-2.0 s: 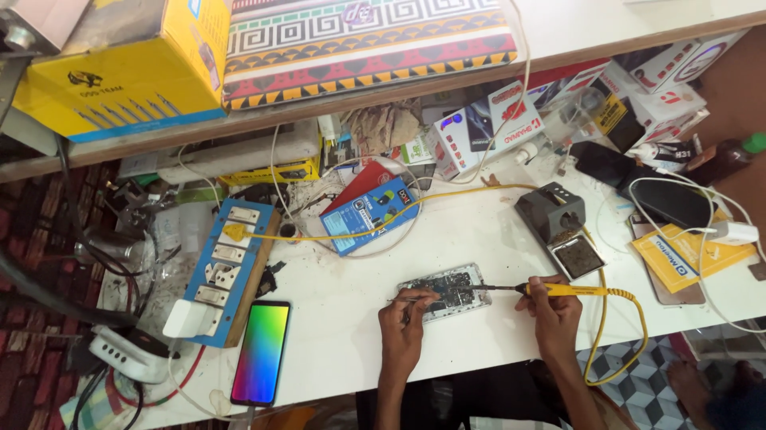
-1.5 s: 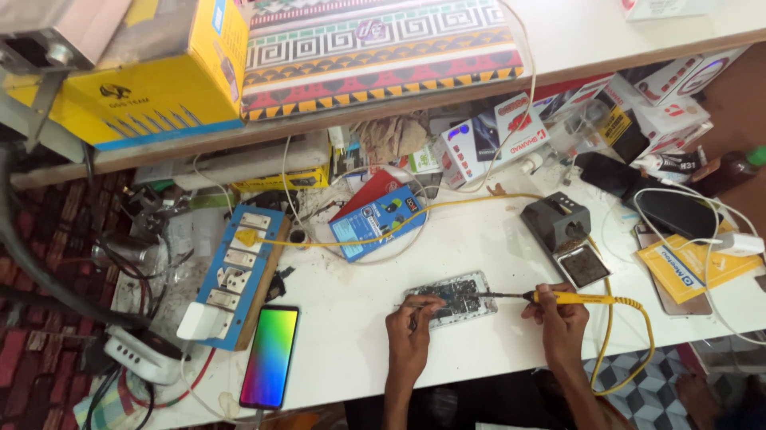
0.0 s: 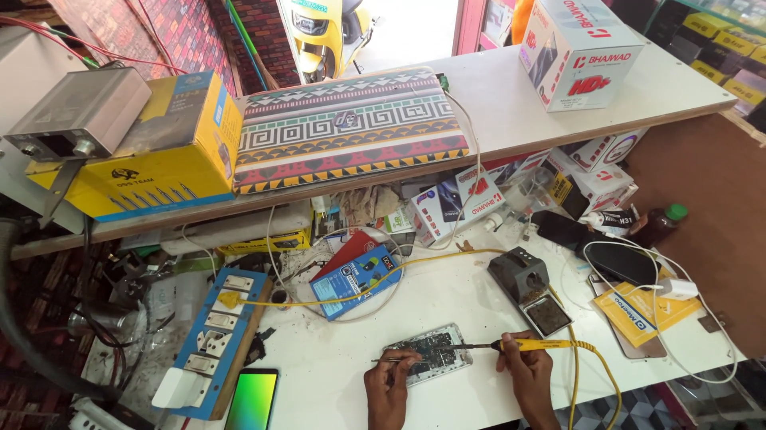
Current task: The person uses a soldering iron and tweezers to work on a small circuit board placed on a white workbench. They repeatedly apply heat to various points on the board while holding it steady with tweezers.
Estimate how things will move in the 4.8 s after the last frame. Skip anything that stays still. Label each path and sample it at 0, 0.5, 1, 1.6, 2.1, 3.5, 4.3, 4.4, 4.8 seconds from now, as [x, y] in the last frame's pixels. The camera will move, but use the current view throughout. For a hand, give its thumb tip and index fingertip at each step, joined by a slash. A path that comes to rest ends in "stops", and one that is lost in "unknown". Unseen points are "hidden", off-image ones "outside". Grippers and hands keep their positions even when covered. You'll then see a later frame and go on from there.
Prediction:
right hand: [508, 336]/[503, 348] [514, 335]/[508, 346] [522, 337]/[516, 345] [527, 337]/[518, 344] [513, 335]/[506, 342] [516, 334]/[513, 347] stops

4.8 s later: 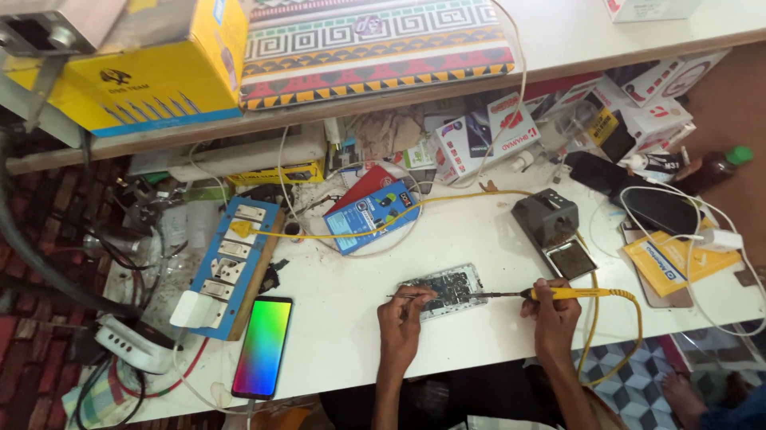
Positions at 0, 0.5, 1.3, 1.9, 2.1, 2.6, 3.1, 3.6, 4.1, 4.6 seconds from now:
thin metal tweezers: [406, 297] [409, 297] [409, 300] [411, 302] [411, 298] [410, 295] [408, 294] [407, 297] [410, 296] [324, 331]
left hand: [421, 296]/[431, 294] [423, 298]/[432, 297] [424, 298]/[433, 296] [426, 300]/[436, 298] [426, 301]/[436, 299] [425, 296]/[434, 296] [424, 293]/[432, 292] [424, 294]/[433, 293] [427, 294]/[435, 293] [337, 332]/[340, 331]

